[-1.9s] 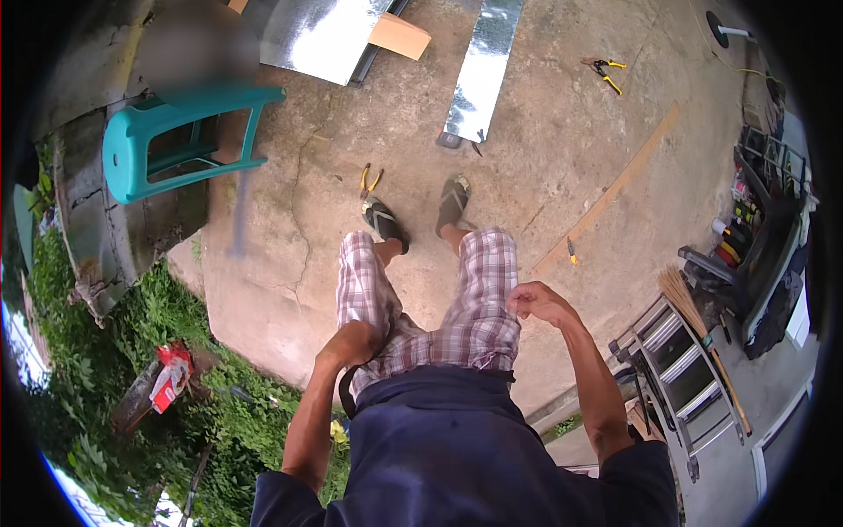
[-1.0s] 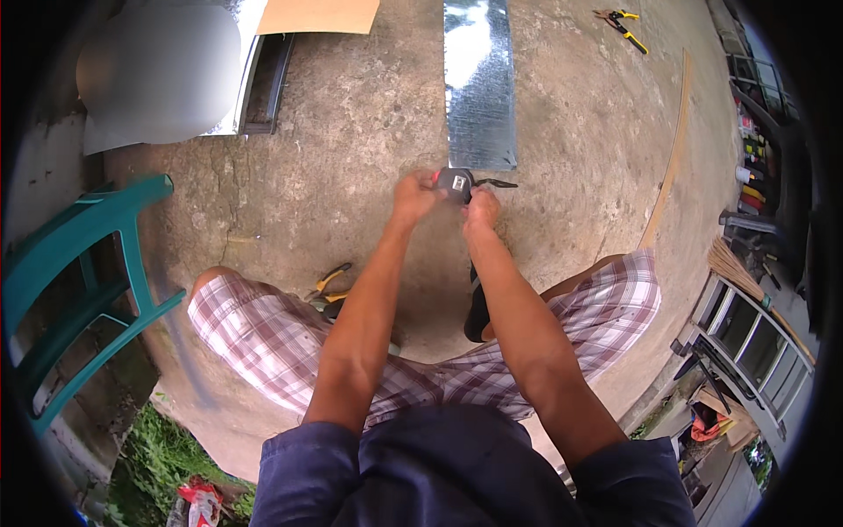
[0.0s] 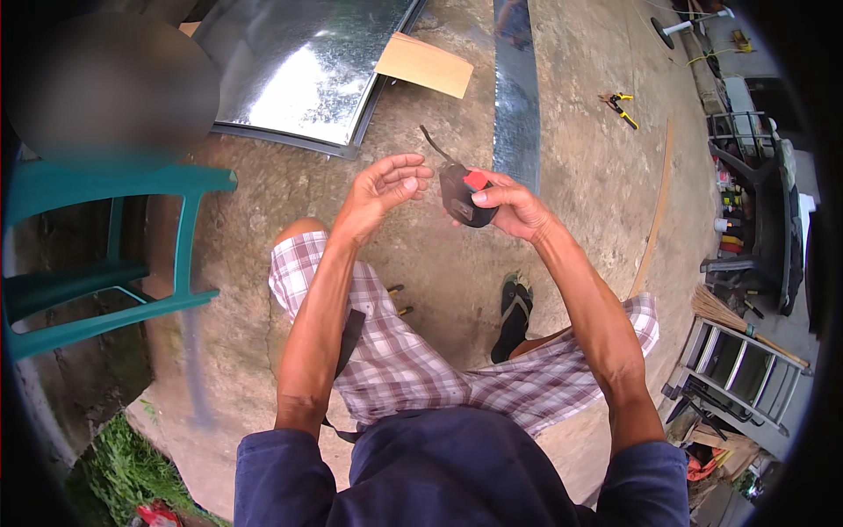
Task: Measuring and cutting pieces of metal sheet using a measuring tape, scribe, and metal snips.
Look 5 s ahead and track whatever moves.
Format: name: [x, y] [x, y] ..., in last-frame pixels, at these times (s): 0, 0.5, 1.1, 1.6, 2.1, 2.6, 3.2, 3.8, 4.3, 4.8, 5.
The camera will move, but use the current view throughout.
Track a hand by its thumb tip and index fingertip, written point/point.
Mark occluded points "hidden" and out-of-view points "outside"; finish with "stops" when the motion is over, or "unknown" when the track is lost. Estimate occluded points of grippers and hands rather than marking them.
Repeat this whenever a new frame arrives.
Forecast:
black and red tape measure: [468, 195] [459, 218] [629, 273] [638, 317] [591, 313] [572, 298] [567, 294] [568, 301] [593, 299] [611, 302] [616, 296]
long shiny metal sheet strip: [516, 92] [516, 92] [516, 92] [516, 92] [533, 143] [535, 136] [527, 115] [511, 130] [522, 145] [547, 187] [545, 182]
left hand: [419, 182]/[422, 160] [440, 196]/[440, 194] [384, 136]/[389, 140] [459, 146]/[470, 153] [495, 214]/[491, 201] [503, 212]/[490, 204] [503, 216]/[483, 203] [504, 216]/[486, 208] [528, 239]/[526, 242] [544, 295]/[537, 295] [546, 301]/[538, 303]
right hand: [480, 188]/[451, 183] [448, 232]/[442, 193] [627, 284]/[607, 266] [636, 320]/[625, 308] [590, 314]/[586, 306] [571, 290]/[562, 288] [563, 287]/[558, 276] [565, 300]/[560, 289] [593, 298]/[587, 290] [606, 291]/[601, 288] [614, 286]/[606, 282]

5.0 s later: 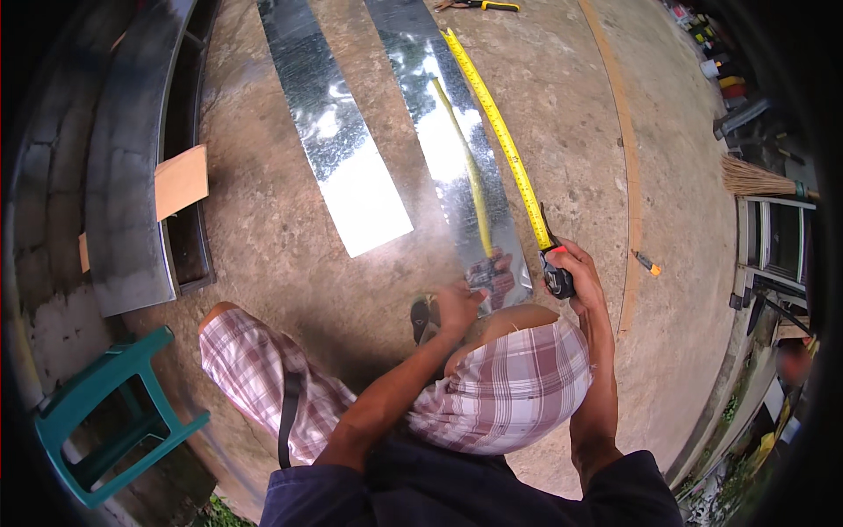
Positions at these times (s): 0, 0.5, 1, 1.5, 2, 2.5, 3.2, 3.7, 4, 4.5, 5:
black and red tape measure: [557, 271] [464, 142] [447, 114] [446, 114] [463, 165] [471, 181] [477, 212] [470, 221] stops
left hand: [485, 291]/[477, 296] [429, 221]/[429, 214] [437, 186]/[433, 150] [438, 183]/[432, 145] [443, 184]/[424, 129] [443, 185]/[428, 124] [436, 182]/[438, 129] [438, 184]/[446, 144] [439, 183]/[444, 146] [441, 200]/[444, 147] [448, 197]/[445, 151]
right hand: [552, 253]/[547, 244] [453, 118]/[454, 130] [433, 91]/[438, 101] [426, 92]/[433, 104] [453, 144]/[461, 156] [458, 163]/[467, 171] [466, 195]/[474, 205] [454, 217]/[467, 219] [452, 217]/[469, 220] [455, 220]/[469, 220] [459, 225]/[476, 223]

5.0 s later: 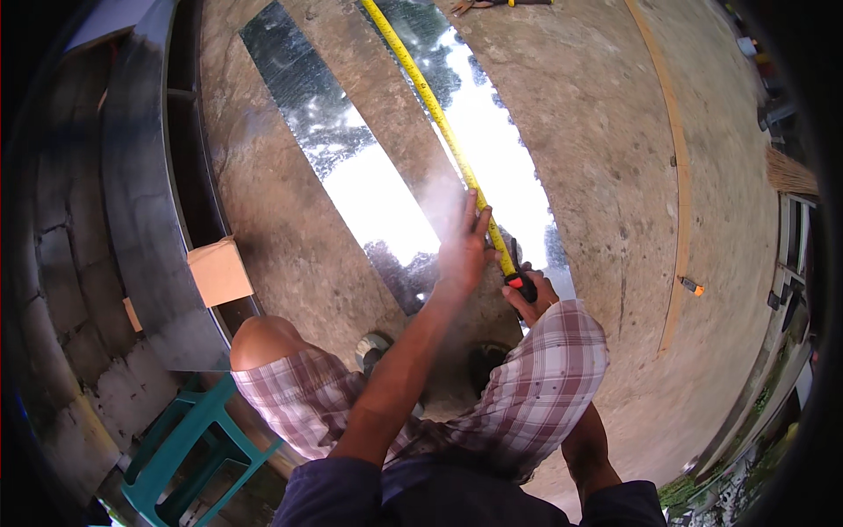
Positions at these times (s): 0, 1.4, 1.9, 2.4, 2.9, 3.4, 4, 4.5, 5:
black and red tape measure: [522, 286] [513, 290] [514, 294] [513, 294] [511, 292] [516, 297] [507, 275] [519, 290] [521, 294]
dark metal scribe: [688, 283] [688, 283] [688, 280] [559, 235] [542, 235] [552, 202] [547, 245] [542, 278] [566, 288]
left hand: [497, 259]/[491, 211] [495, 256]/[483, 196] [490, 257]/[479, 196] [491, 257]/[479, 196] [493, 256]/[480, 196] [490, 251]/[480, 194] [495, 255]/[479, 195] [480, 208]/[479, 205] [475, 227]/[478, 210]
right hand: [509, 290]/[525, 279] [663, 285]/[668, 285] [688, 282]/[692, 280] [566, 233]/[552, 223] [542, 233]/[538, 232] [529, 205]/[534, 215] [528, 301]/[532, 299] [530, 279]/[534, 281] [545, 290]/[562, 306]

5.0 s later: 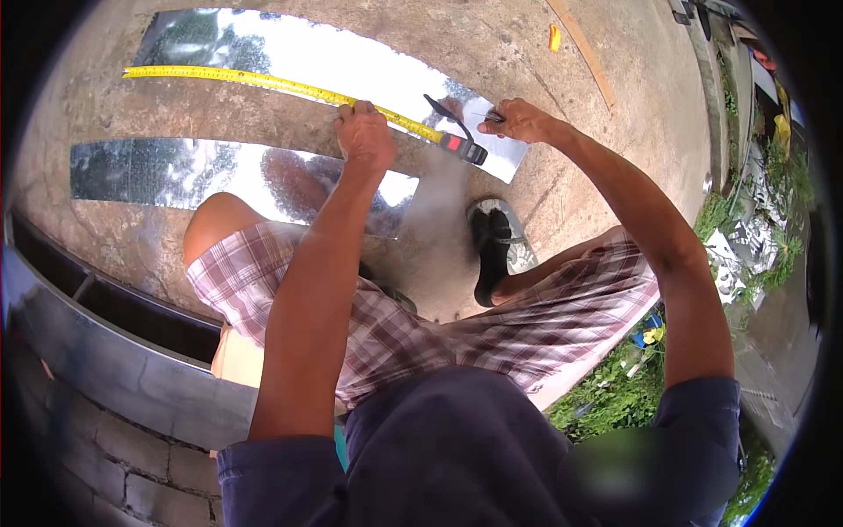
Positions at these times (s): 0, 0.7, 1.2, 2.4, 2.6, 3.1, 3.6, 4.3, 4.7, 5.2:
dark metal scribe: [494, 117] [469, 136] [468, 136] [469, 140] [469, 140] [467, 139] [467, 138] [473, 111] [443, 116] [426, 109]
left hand: [380, 131]/[371, 117] [347, 94]/[337, 82] [287, 87]/[261, 97] [195, 69]/[162, 65] [196, 70]/[164, 68] [225, 74]/[170, 76] [223, 77]/[165, 79] [220, 77]/[168, 84] [217, 76]/[180, 89] [216, 77]/[179, 81]
right hand: [479, 131]/[502, 132] [446, 139]/[482, 143] [446, 139]/[485, 147] [452, 142]/[481, 150] [452, 143]/[478, 150] [445, 143]/[477, 151] [441, 145]/[477, 156] [459, 115]/[458, 114] [432, 124]/[429, 114] [421, 115]/[414, 106]

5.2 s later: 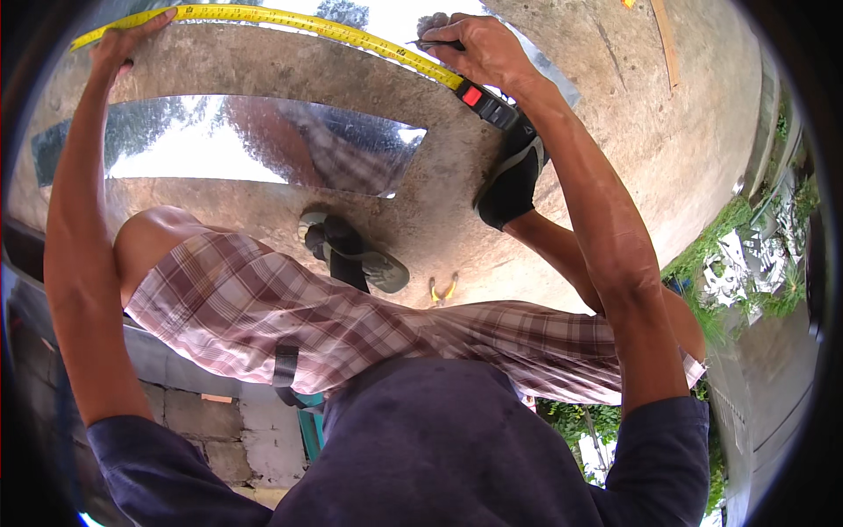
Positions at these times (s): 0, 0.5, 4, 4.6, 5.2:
dark metal scribe: [444, 43] [440, 39] [431, 41] [499, 81] hidden
right hand: [437, 50]/[429, 36] [432, 47]/[423, 34] [425, 59]/[429, 56] [471, 123]/[493, 90] [470, 117]/[486, 85]

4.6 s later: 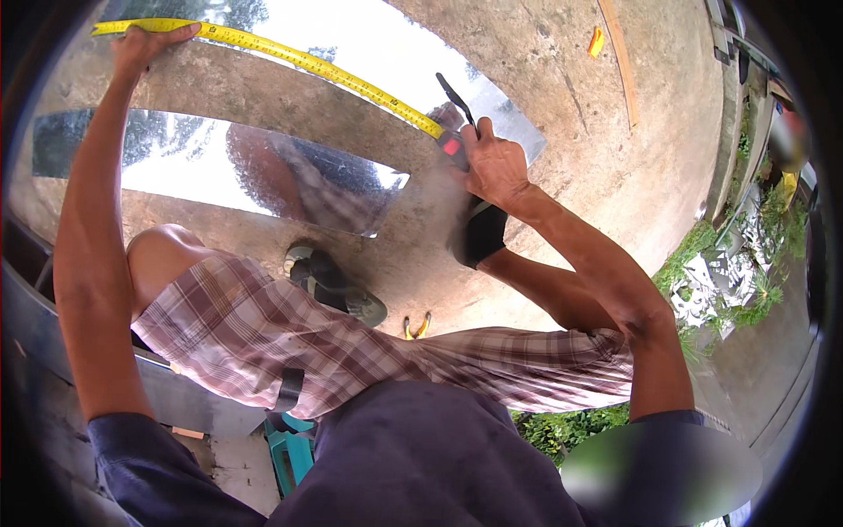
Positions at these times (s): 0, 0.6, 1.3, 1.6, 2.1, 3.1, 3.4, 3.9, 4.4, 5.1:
black and red tape measure: [456, 150] [456, 149] [454, 146] [458, 138] [484, 104] [579, 100] stops
dark metal scribe: [478, 132] hidden hidden hidden hidden [613, 63] [621, 45] [636, 47] [730, 158] [756, 230]
long thin wooden strip: [615, 33] [615, 33] [615, 33] [615, 33] [615, 33] outside outside outside [688, 22] [661, 4]
left hand: [191, 30]/[141, 35] [190, 30]/[140, 37] [193, 33]/[138, 41] [191, 37]/[128, 38] outside/[137, 4] outside [615, 287]/[616, 255] [477, 44]/[534, 0] unknown
right hand: [451, 169]/[473, 139] [451, 164]/[466, 135] [455, 162]/[468, 135] [452, 158]/[467, 127] [484, 120]/[495, 91] [605, 64]/[614, 59] [608, 48]/[621, 37] [628, 47]/[637, 41] [714, 140]/[728, 132] [747, 216]/[760, 200]

